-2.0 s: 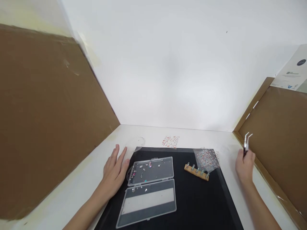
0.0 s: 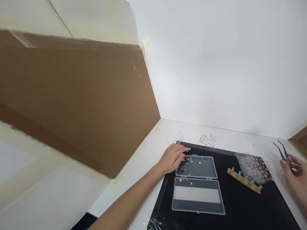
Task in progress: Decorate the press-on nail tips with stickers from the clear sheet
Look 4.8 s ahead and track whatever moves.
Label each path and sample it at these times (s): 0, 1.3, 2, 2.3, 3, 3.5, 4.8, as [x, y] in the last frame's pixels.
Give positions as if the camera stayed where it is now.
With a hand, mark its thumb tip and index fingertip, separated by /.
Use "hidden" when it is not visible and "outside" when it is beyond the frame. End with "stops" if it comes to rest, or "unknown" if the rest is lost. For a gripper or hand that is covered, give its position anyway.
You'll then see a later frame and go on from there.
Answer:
curved metal tweezers: [287, 159] [222, 183] [231, 163] [227, 166] [223, 187] [224, 182] [233, 166]
left hand: [184, 154]/[190, 150] [181, 146]/[188, 144] [185, 147]/[190, 146] [186, 149]/[190, 150] [185, 148]/[190, 152] stops
right hand: [280, 160]/[285, 158] [237, 182]/[220, 177] [243, 170]/[231, 156] [239, 171]/[227, 160] [237, 185]/[222, 184] [237, 179]/[223, 175] [248, 170]/[234, 162]

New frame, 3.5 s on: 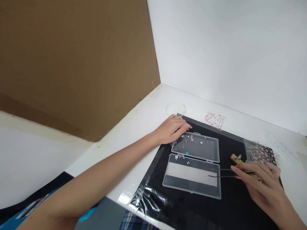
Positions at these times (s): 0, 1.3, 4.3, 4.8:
curved metal tweezers: [230, 173] [247, 159] outside outside
right hand: [244, 171]/[232, 166] [261, 165]/[251, 156] [299, 160]/[301, 154] [263, 161]/[281, 145]

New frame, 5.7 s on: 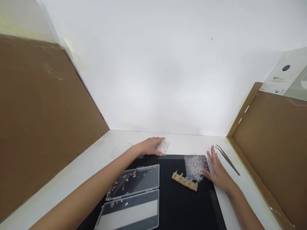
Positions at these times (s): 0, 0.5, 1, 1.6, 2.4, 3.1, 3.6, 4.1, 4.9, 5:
clear sheet of red and white stickers: [162, 148] [165, 147] [155, 153] [116, 154] [120, 156] [111, 162] [110, 168] [105, 174] [106, 177] [109, 176]
left hand: [162, 155]/[164, 138] [169, 154]/[170, 134] [158, 164]/[155, 129] [119, 149]/[129, 121] [127, 155]/[139, 124] [123, 159]/[138, 126] [123, 159]/[138, 129] [123, 168]/[140, 125] [125, 176]/[140, 128] [123, 178]/[142, 129]
right hand: [202, 167]/[213, 147] [211, 160]/[221, 145] [193, 151]/[197, 129] [149, 142]/[156, 125] [156, 145]/[152, 131] [157, 155]/[149, 136] [154, 157]/[146, 138] [149, 158]/[145, 146] [152, 155]/[149, 151] [155, 152]/[151, 150]

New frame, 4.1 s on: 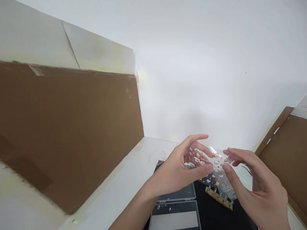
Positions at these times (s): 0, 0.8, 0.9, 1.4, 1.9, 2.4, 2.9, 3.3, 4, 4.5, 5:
clear sheet of red and white stickers: [211, 168] [214, 170] [214, 170] [216, 175] [211, 167] [211, 167] [211, 168] [212, 176] [216, 165] [223, 152] [229, 151]
left hand: [215, 167]/[208, 139] [219, 172]/[210, 141] [220, 173]/[210, 142] [222, 166]/[219, 151] [218, 167]/[231, 164] [213, 166]/[229, 166] [213, 166]/[229, 165] [224, 171]/[214, 144] [216, 150]/[211, 148] [225, 162]/[215, 152] [224, 166]/[215, 158]
right hand: [226, 163]/[224, 154] [229, 161]/[225, 158] [230, 159]/[226, 158] [228, 162]/[223, 159] [228, 165]/[221, 163] [228, 166]/[221, 167] [228, 166]/[219, 165] [221, 164]/[219, 159] [237, 153]/[236, 151] [240, 151]/[246, 143] [246, 150]/[248, 146]

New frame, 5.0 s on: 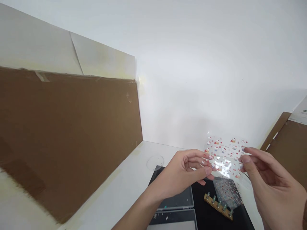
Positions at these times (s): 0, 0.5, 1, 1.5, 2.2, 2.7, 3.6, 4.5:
clear sheet of red and white stickers: [226, 157] [226, 157] [221, 146] [220, 144] [213, 152] [209, 162] [215, 155] [218, 156]
left hand: [221, 172]/[212, 164] [216, 164]/[211, 161] [212, 153]/[206, 152] [211, 152]/[204, 151] [226, 166]/[219, 167] [231, 178]/[222, 175] [231, 177]/[222, 175] [227, 171]/[222, 173]
right hand: [243, 156]/[246, 151] [244, 155]/[246, 150] [234, 166]/[241, 144] [231, 168]/[238, 148] [231, 171]/[229, 156] [231, 173]/[223, 173] [232, 177]/[229, 162] [234, 174]/[239, 157]

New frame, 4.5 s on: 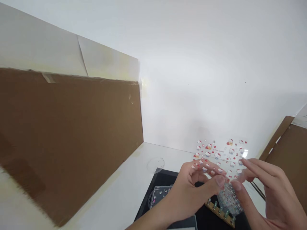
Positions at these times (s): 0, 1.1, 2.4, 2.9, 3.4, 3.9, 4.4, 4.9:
clear sheet of red and white stickers: [221, 160] [214, 162] [213, 183] [213, 180] [218, 168] [199, 140] [200, 176] hidden
left hand: [231, 177]/[225, 178] [232, 184]/[230, 189] [223, 198]/[234, 199] [223, 198]/[234, 200] [222, 183]/[227, 189] [202, 147]/[200, 151] [191, 149]/[189, 139] [215, 173]/[218, 169]
right hand: [238, 179]/[243, 161] [238, 187]/[232, 175] unknown

